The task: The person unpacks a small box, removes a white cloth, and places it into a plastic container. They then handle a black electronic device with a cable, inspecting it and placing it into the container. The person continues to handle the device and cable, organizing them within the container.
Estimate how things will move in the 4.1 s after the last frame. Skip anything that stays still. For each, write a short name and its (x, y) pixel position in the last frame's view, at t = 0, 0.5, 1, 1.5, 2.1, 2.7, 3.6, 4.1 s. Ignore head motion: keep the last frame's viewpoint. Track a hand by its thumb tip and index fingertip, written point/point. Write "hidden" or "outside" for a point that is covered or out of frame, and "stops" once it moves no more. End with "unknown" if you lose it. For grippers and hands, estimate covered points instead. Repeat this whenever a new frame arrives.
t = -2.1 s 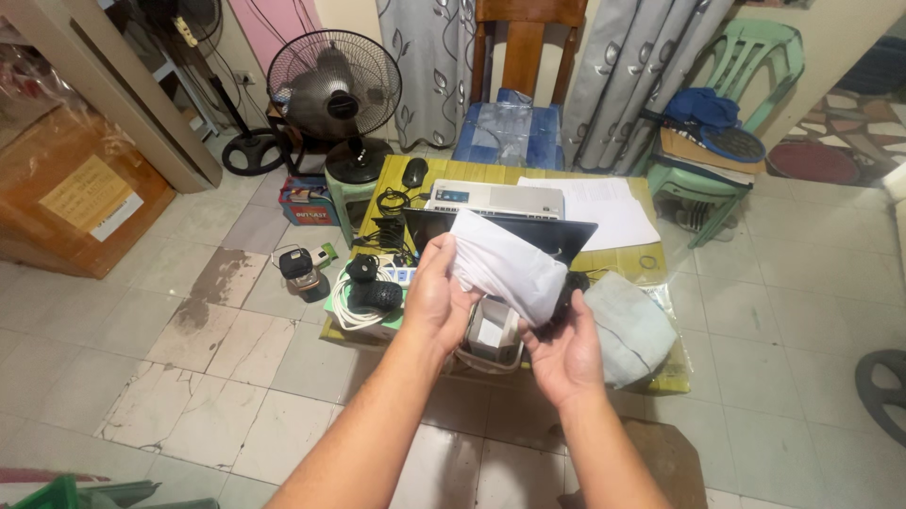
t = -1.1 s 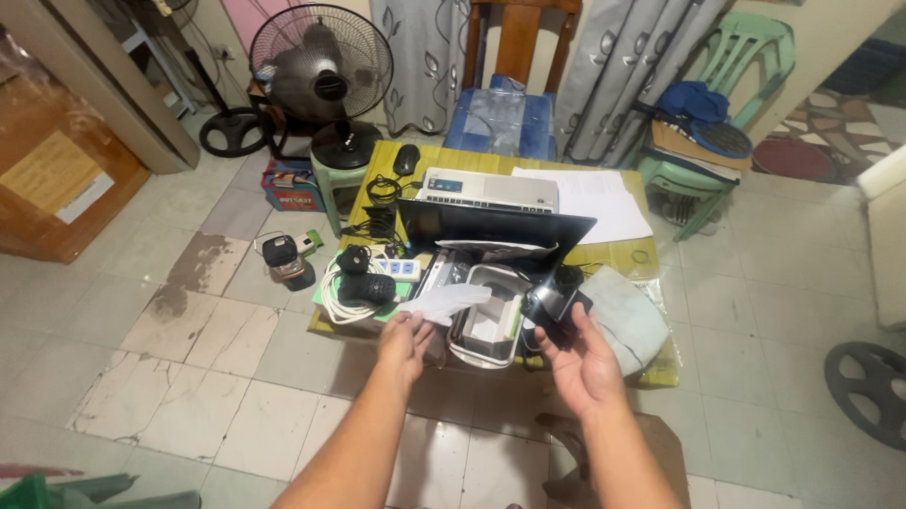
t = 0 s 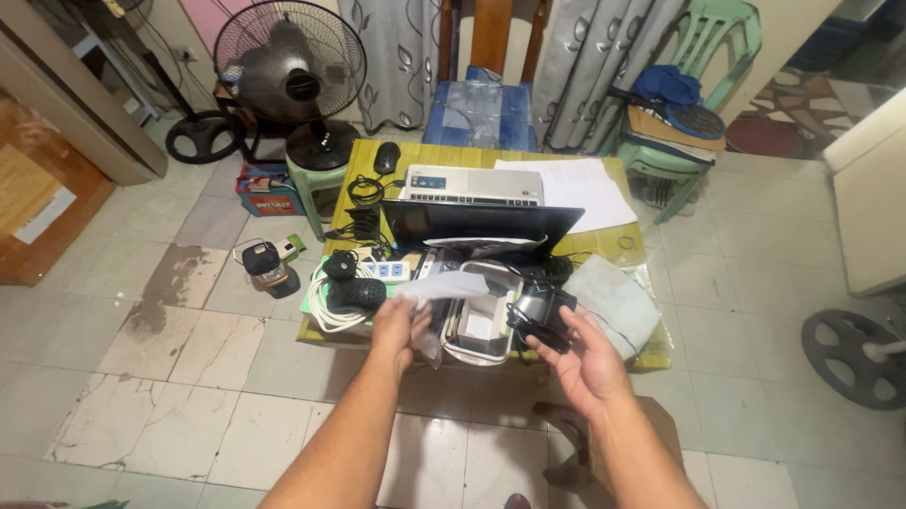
white protective cloth sleeve: (446, 286) (460, 292) (477, 299) (479, 298) (470, 308) (449, 332) stops
black and silver webcam with cable: (541, 307) (558, 317) (564, 319) (572, 309) (507, 262) (420, 250) (404, 243) (408, 234)
left hand: (413, 298)/(411, 294) (442, 325)/(441, 326) (474, 338)/(471, 337) (486, 326)/(483, 327) (505, 282)/(485, 241) (392, 255)/(413, 245) (373, 260)/(411, 251) (379, 256)/(415, 245)
right hand: (569, 310)/(559, 302) (585, 317)/(573, 306) (589, 317)/(577, 307) (600, 310)/(584, 299) (527, 280)/(527, 245) (447, 302)/(452, 250) (442, 265)/(432, 232) (447, 250)/(437, 212)

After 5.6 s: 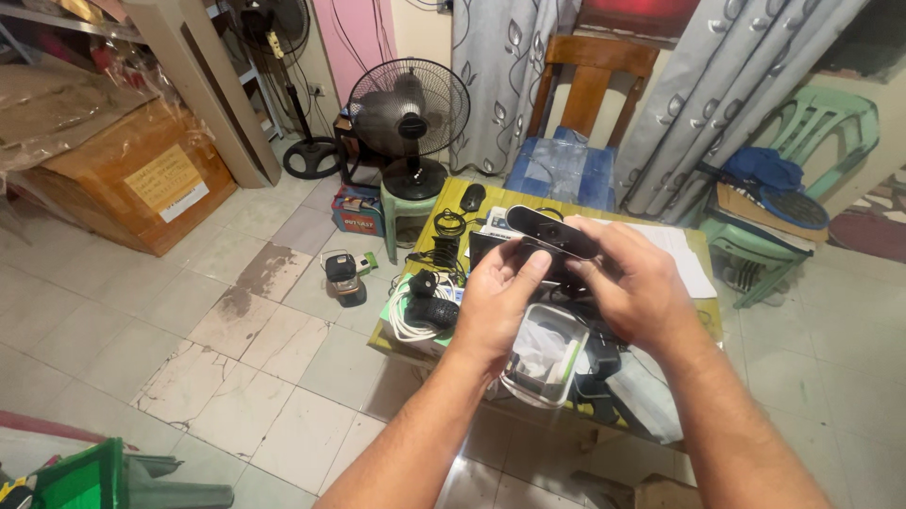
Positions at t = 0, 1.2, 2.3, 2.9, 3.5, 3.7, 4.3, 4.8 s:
black and silver webcam with cable: (552, 235) (551, 260) (508, 256) (523, 265) (493, 305) (502, 323) (491, 346) (492, 343)
left hand: (540, 259)/(538, 237) (543, 282)/(534, 246) (498, 276)/(515, 274) (516, 289)/(510, 273) (479, 280)/(497, 269) (494, 289)/(524, 279) (477, 301)/(530, 306) (480, 292)/(531, 298)
right hand: (575, 265)/(576, 222) (573, 276)/(579, 261) (589, 288)/(592, 255) (599, 291)/(595, 267) (641, 310)/(652, 258) (632, 318)/(639, 263) (643, 328)/(641, 294) (647, 322)/(645, 297)

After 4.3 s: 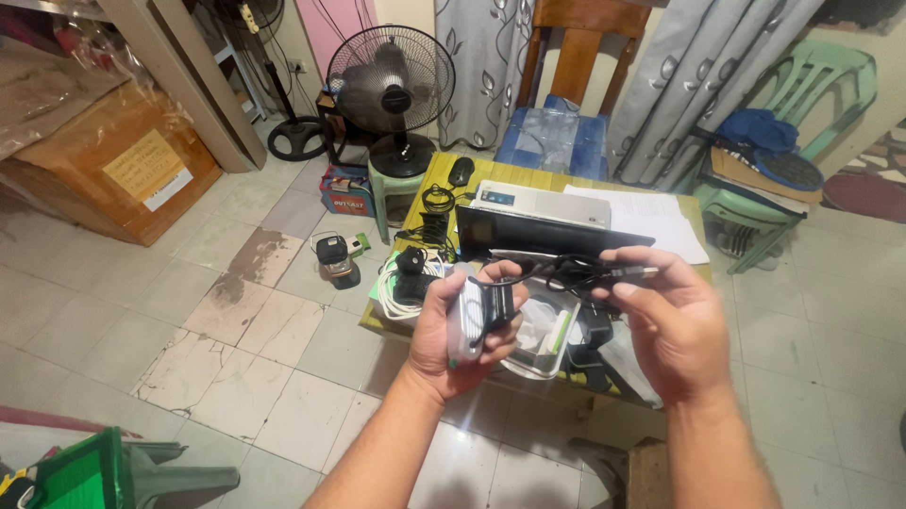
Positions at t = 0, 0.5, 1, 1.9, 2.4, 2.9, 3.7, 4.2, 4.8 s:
black and silver webcam with cable: (474, 315) (476, 312) (477, 313) (497, 297) (520, 306) (524, 356) (502, 331) (510, 315) (517, 321)
left hand: (458, 270)/(512, 273) (461, 262)/(515, 266) (461, 264)/(514, 261) (471, 268)/(513, 263) (501, 279)/(515, 279) (528, 315)/(545, 300) (496, 273)/(510, 284) (501, 269)/(507, 269) (509, 280)/(512, 279)
right hand: (626, 289)/(624, 255) (631, 283)/(628, 259) (570, 311)/(576, 254) (599, 272)/(573, 265) (651, 259)/(623, 255) (564, 269)/(539, 258) (558, 294)/(547, 272) (544, 295)/(540, 271) (530, 298)/(525, 279)

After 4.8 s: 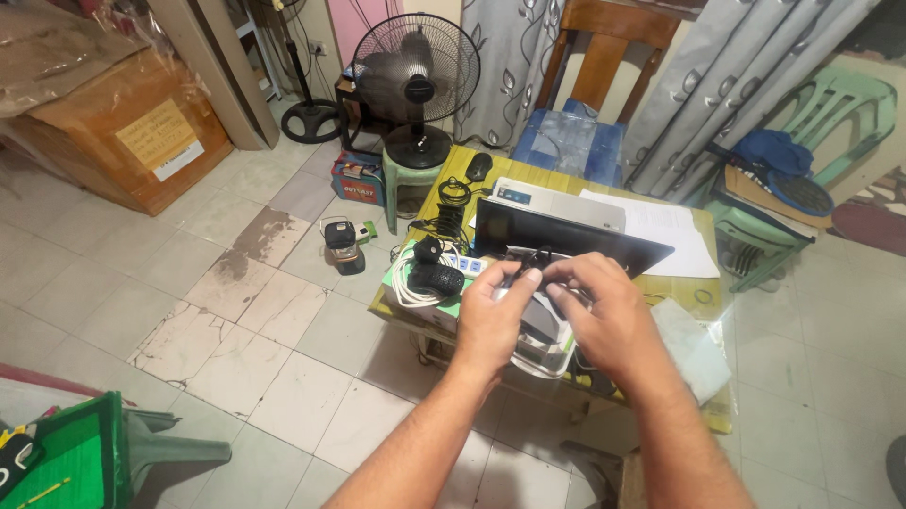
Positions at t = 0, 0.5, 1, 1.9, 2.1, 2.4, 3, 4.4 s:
black and silver webcam with cable: (539, 315) (530, 312) (537, 318) (543, 305) (542, 301) (539, 322) (538, 328) (540, 346)
left hand: (533, 274)/(536, 275) (518, 269)/(523, 275) (534, 277)/(529, 277) (547, 279)/(540, 269) (553, 291)/(542, 268) (547, 279)/(538, 269) (540, 280)/(538, 277) (553, 303)/(549, 289)
right hand: (555, 293)/(552, 275) (578, 286)/(574, 272) (567, 285)/(566, 291) (569, 282)/(573, 286) (567, 283)/(564, 287) (562, 287)/(560, 289) (564, 304)/(561, 284) (582, 324)/(580, 304)

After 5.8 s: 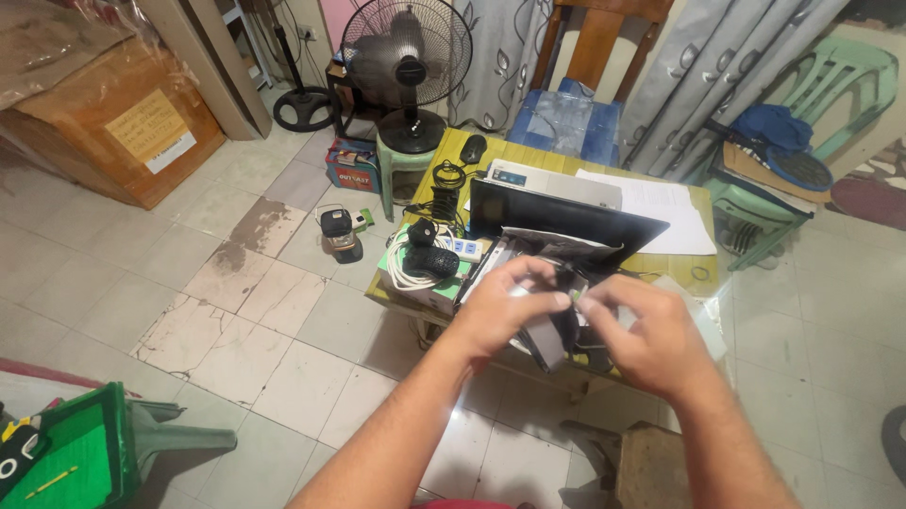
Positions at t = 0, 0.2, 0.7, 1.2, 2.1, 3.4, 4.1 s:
black and silver webcam with cable: (545, 336) (551, 338) (550, 360) (533, 337) (500, 301) (539, 235) (575, 232)
left hand: (563, 302)/(555, 282) (569, 303)/(560, 284) (568, 327)/(571, 299) (537, 292)/(549, 290) (495, 256)/(502, 252) (524, 239)/(535, 235) (551, 244)/(557, 226)
right hand: (594, 308)/(593, 307) (607, 286)/(594, 300) (584, 283)/(579, 294) (672, 277)/(661, 292) (613, 282)/(611, 294) (691, 267)/(710, 271) (593, 269)/(609, 241)

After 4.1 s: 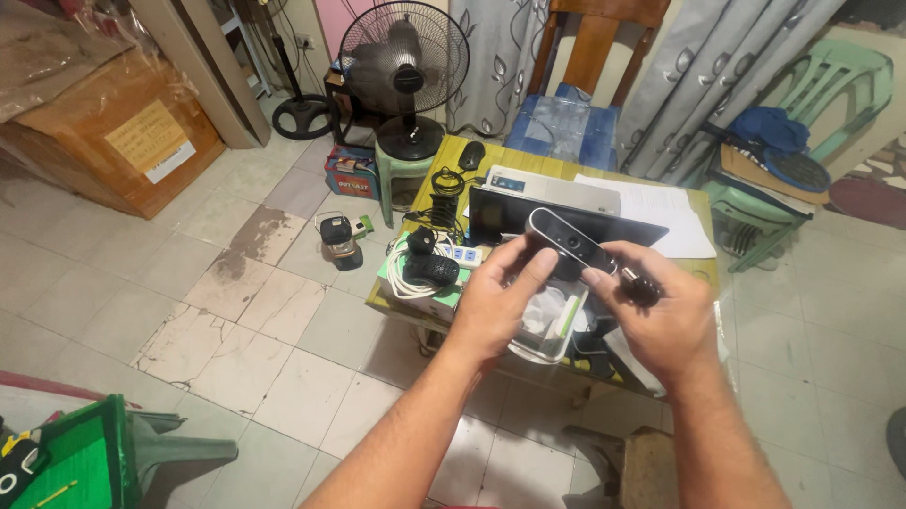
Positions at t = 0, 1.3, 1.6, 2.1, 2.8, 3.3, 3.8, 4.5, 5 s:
black and silver webcam with cable: (572, 242) (581, 199) (589, 192) (576, 179) (533, 184) (481, 197) (455, 211) (432, 203) (452, 216)
left hand: (548, 254)/(554, 236) (584, 235)/(544, 199) (584, 226)/(553, 194) (577, 216)/(545, 185) (531, 204)/(532, 181) (476, 226)/(485, 204) (442, 233)/(478, 214) (414, 225)/(441, 205) (432, 232)/(460, 212)
right hand: (591, 278)/(607, 250) (601, 238)/(619, 203) (604, 232)/(625, 192) (596, 219)/(618, 179) (708, 210)/(698, 212) (716, 251)/(663, 263) (648, 276)/(633, 275) (626, 283)/(622, 269) (626, 276)/(615, 263)

